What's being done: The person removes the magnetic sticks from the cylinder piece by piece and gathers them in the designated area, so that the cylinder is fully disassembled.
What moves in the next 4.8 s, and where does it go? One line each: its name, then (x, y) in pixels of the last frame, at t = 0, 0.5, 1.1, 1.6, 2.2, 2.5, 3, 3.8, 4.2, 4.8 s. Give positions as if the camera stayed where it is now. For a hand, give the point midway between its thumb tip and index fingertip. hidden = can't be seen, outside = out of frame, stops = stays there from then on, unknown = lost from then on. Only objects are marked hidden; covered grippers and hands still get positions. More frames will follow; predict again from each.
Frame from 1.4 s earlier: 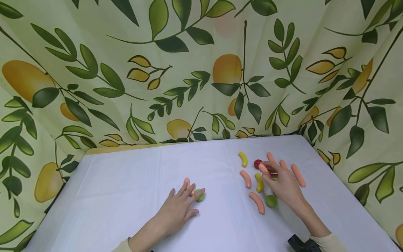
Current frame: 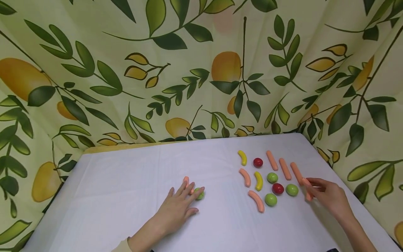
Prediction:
right hand: (311, 183) (308, 189) (308, 185) (285, 181) (241, 182) (225, 186) (202, 193) (199, 194) (200, 193) (204, 192)

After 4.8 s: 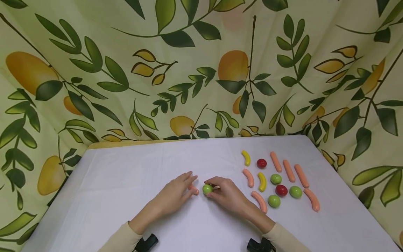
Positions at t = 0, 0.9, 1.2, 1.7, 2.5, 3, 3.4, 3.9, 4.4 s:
green magnetic ball: (207, 189) (221, 188) (223, 186) (227, 185) (248, 176) (265, 173) (273, 173) (287, 170) (304, 169)
curved pink magnetic stick: (193, 189) (192, 188) (192, 190) (191, 192) (207, 189) (222, 187) (228, 196) (231, 189) (238, 185)
left hand: (197, 185) (193, 181) (194, 184) (198, 186) (213, 182) (222, 179) (232, 190) (233, 192) (240, 187)
right hand: (207, 191) (221, 190) (223, 189) (227, 188) (250, 179) (268, 175) (275, 175) (290, 171) (307, 170)

